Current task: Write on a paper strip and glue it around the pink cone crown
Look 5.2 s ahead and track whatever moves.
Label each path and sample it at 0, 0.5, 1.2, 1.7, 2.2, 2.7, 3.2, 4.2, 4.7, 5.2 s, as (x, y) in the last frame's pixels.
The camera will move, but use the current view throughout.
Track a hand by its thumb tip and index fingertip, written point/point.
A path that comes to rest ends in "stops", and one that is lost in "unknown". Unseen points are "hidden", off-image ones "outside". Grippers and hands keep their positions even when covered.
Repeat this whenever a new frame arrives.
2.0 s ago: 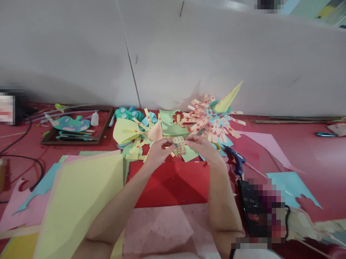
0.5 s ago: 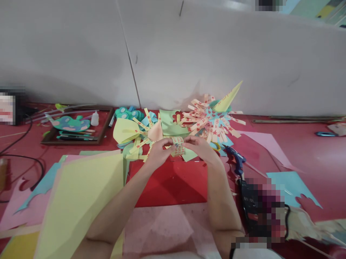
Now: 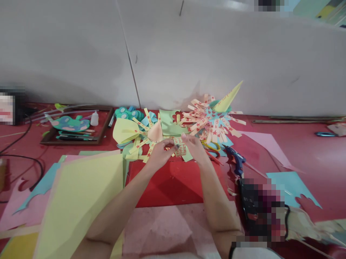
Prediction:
yellow paper ring with red writing: (179, 147) (178, 145) (179, 145) (201, 142) (214, 180) (222, 182) (216, 170) (173, 170) stops
pink cone crown with yellow radiating strips: (155, 135) (155, 135) (155, 135) (154, 136) (147, 131) (173, 155) (175, 170) stops
left hand: (178, 146)/(175, 149) (177, 145)/(176, 148) (174, 143)/(170, 147) (154, 127)/(153, 119) (147, 106)/(147, 106) (181, 136)/(183, 137) (174, 172)/(172, 158) (155, 167)/(159, 161) (170, 183)/(171, 150) (172, 179)/(172, 152)
right hand: (180, 134)/(188, 144) (177, 136)/(185, 145) (181, 134)/(187, 144) (207, 141)/(214, 148) (227, 179)/(228, 185) (239, 185)/(235, 189) (234, 171)/(231, 176) (195, 169)/(191, 167) (186, 164)/(181, 154) (178, 171)/(180, 154)

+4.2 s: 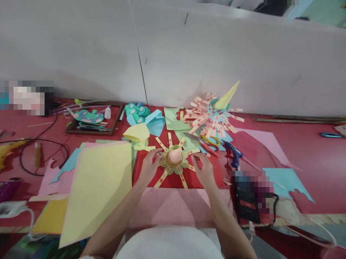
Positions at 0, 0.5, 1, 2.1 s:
left hand: (159, 154)/(162, 150) (171, 169)/(174, 142) (174, 166)/(174, 143) (174, 163)/(175, 144)
right hand: (193, 158)/(190, 156) (186, 153)/(182, 145) (179, 159)/(181, 145) (172, 165)/(177, 147)

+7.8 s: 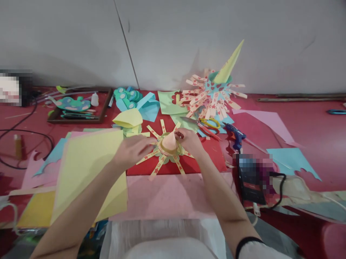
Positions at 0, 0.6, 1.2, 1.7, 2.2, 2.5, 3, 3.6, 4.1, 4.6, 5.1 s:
yellow paper ring with red writing: (169, 149) (167, 145) stops
left hand: (154, 147)/(154, 142) (163, 152)/(158, 157) (163, 153)/(161, 159) (164, 153)/(163, 154) (165, 148)/(161, 151) (162, 148)/(160, 153) (163, 150)/(161, 151) (160, 150)/(161, 152) (155, 151)/(160, 153) (162, 153)/(162, 154) (161, 153)/(161, 154)
right hand: (176, 135)/(173, 135) (177, 153)/(172, 153) (173, 153)/(172, 155) (173, 152)/(172, 152) (174, 147)/(171, 148) (175, 148)/(172, 149) (175, 148)/(172, 149) (173, 150)/(171, 148) (175, 149)/(171, 148) (176, 151)/(169, 151) (176, 151)/(170, 151)

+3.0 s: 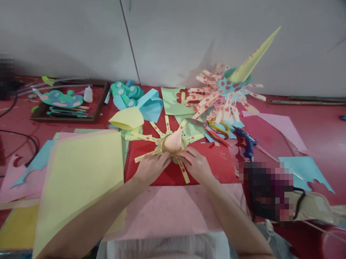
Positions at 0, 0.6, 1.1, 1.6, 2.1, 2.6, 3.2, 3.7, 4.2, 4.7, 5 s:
left hand: (167, 156)/(165, 157) (164, 156)/(164, 158) (158, 157)/(163, 159) (165, 159)/(165, 160) (164, 160)/(164, 161) (163, 160)/(164, 162) (157, 161)/(162, 162) (154, 161)/(159, 163) (159, 148)/(160, 146) (152, 147)/(156, 138) (153, 147)/(156, 141)
right hand: (181, 156)/(177, 157) (179, 158)/(176, 155) (181, 157)/(176, 155) (181, 159)/(174, 158) (181, 159)/(175, 158) (182, 159)/(175, 158) (181, 158)/(178, 156) (185, 156)/(181, 156) (193, 149)/(187, 144) (185, 157)/(185, 148) (188, 155)/(185, 149)

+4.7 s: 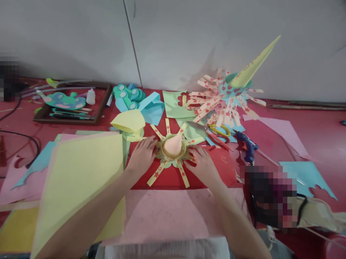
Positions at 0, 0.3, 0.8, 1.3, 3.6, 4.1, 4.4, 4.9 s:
blue hot glue gun: (247, 144) (247, 144) (247, 144) (247, 144) hidden (209, 135) (213, 135) (213, 138)
left hand: (153, 149)/(157, 141) (154, 150)/(157, 144) (152, 149)/(156, 142) (147, 150)/(157, 138) (151, 146)/(158, 140) (152, 147)/(160, 140) (154, 146)/(159, 139) (172, 140)/(170, 129)
right hand: (186, 160)/(185, 151) (189, 158)/(186, 152) (190, 158)/(189, 147) (190, 163)/(193, 144) unknown

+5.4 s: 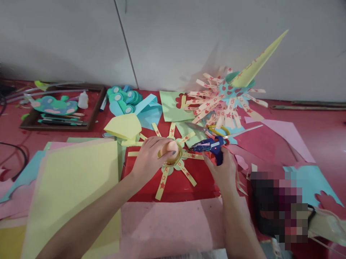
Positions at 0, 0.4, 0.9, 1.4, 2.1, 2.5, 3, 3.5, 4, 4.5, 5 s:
blue hot glue gun: (212, 147) (213, 147) (213, 155) (205, 158) (200, 159) (200, 159) (203, 159) (203, 157) (204, 158) (205, 157) (211, 157)
left hand: (172, 150)/(172, 143) (167, 154)/(167, 153) unknown
right hand: (205, 154)/(215, 148) (205, 154)/(215, 148) (207, 160)/(218, 156) (201, 165)/(211, 159) (200, 165)/(207, 160) (202, 166)/(207, 159) (203, 164)/(210, 160) (202, 164)/(209, 160) (202, 164)/(211, 160) (202, 164)/(211, 160) (205, 164)/(216, 159)

